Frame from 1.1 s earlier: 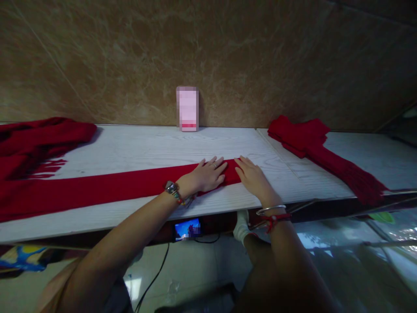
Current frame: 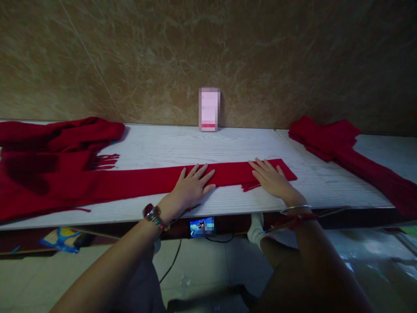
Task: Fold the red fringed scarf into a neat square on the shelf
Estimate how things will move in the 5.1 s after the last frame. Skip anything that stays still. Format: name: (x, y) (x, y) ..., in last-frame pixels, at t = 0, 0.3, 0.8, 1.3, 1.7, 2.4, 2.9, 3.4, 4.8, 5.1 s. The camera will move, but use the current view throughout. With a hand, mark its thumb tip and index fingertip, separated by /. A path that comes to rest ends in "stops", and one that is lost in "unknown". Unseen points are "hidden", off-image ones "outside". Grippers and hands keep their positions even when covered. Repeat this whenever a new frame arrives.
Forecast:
red fringed scarf: (155, 181) (166, 179) (165, 181) (167, 181) (169, 179) (166, 180) (166, 179) (168, 179) (163, 180) (161, 180)
left hand: (214, 185)/(213, 171) (213, 186)/(212, 171) (202, 185)/(202, 172) (184, 184)/(185, 171) (164, 182)/(166, 170) (183, 189)/(189, 176) (193, 184)/(198, 175) (216, 180)/(221, 175) (220, 165)/(221, 164) (220, 163)/(220, 162)
right hand: (253, 173)/(248, 163) (270, 168)/(263, 160) (224, 185)/(219, 171) (204, 180)/(199, 168) (204, 181)/(198, 170) (206, 186)/(198, 175) (230, 186)/(226, 171) (238, 183)/(227, 175) (241, 181)/(224, 178) (241, 177)/(225, 174)

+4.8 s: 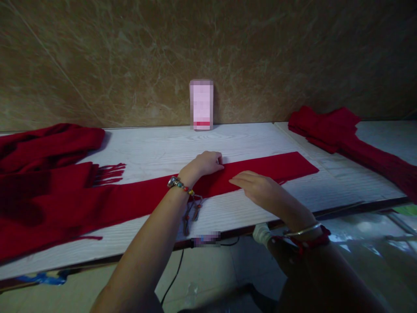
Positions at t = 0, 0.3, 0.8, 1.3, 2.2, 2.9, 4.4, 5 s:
red fringed scarf: (155, 193) (153, 193) (152, 193) (151, 194) (154, 187) (212, 176) (215, 178) (215, 179)
left hand: (220, 168)/(220, 166) (220, 166)/(219, 164) (228, 188)/(227, 177) (225, 176)/(222, 175) (230, 147)/(228, 151) (298, 141)/(291, 137) (271, 178)/(278, 169) (268, 185)/(275, 175)
right hand: (246, 185)/(226, 183) (246, 180)/(227, 179) (243, 177)/(242, 173) (238, 179)/(231, 182) (251, 167)/(237, 162) (325, 152)/(308, 143) (320, 171)/(304, 161) (319, 171)/(303, 162)

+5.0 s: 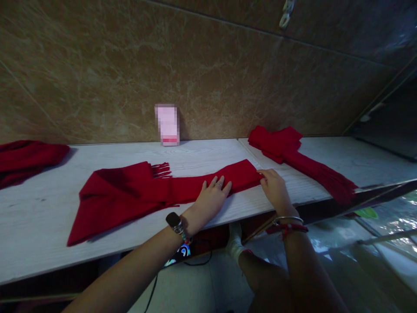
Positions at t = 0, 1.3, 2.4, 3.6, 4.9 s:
left hand: (220, 193)/(230, 184) (240, 186)/(238, 174) (239, 185)/(233, 172) (238, 185)/(227, 170) (87, 180)/(94, 172)
right hand: (264, 179)/(254, 172) (255, 165)/(248, 158) (244, 172)/(239, 167) (239, 170)/(235, 165) (180, 200)/(178, 186)

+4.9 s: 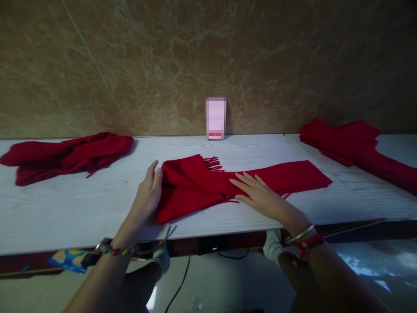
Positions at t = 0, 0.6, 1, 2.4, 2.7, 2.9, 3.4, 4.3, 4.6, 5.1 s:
red fringed scarf: (233, 183) (236, 184) (245, 181) (248, 182) (248, 182) (248, 182) (220, 185) (198, 189) (195, 188) (194, 189)
left hand: (158, 168)/(158, 161) (156, 173)/(154, 162) (165, 175)/(164, 162) (180, 183)/(173, 165) (180, 183)/(170, 161) (185, 182)/(171, 159) (118, 183)/(101, 169) (121, 177)/(119, 164) (125, 182)/(144, 169) (116, 197)/(127, 194)
right hand: (233, 196)/(228, 181) (271, 176)/(268, 166) (282, 176)/(278, 168) (238, 192)/(227, 179) (252, 181)/(243, 169) (258, 183)/(251, 172) (263, 182)/(256, 172) (251, 188)/(243, 178) (251, 188)/(239, 184) (254, 186)/(240, 181)

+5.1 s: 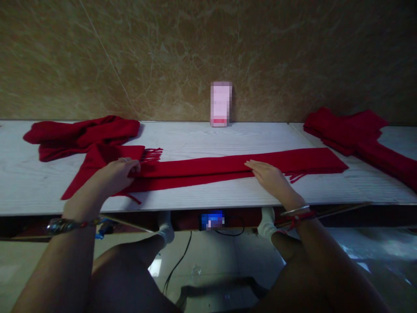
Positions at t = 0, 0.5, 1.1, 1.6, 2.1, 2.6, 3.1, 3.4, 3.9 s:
left hand: (129, 174)/(138, 173) (159, 179)/(170, 177) (161, 186)/(174, 182) (213, 185)/(212, 170) (216, 176)/(212, 167) (216, 175)/(212, 163) (212, 172)/(201, 167) (206, 171)/(196, 166) (201, 171)/(200, 168)
right hand: (254, 170)/(241, 165) (252, 173)/(237, 167) (251, 176)/(235, 171) (241, 178)/(226, 173) (236, 182)/(226, 177) (229, 173)/(224, 162) (264, 171)/(262, 161) (245, 169)/(239, 159) (233, 174)/(227, 163)

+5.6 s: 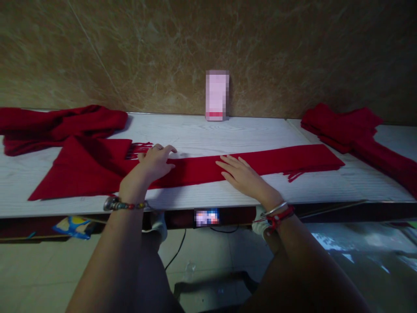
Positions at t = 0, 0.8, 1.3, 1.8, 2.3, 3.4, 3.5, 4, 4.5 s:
right hand: (223, 172)/(213, 163) (221, 179)/(210, 171) (225, 174)/(211, 169) (221, 180)/(208, 174) (208, 171)/(202, 167) (218, 163)/(211, 155) (215, 167)/(209, 154) (263, 161)/(259, 151) (241, 166)/(232, 155)

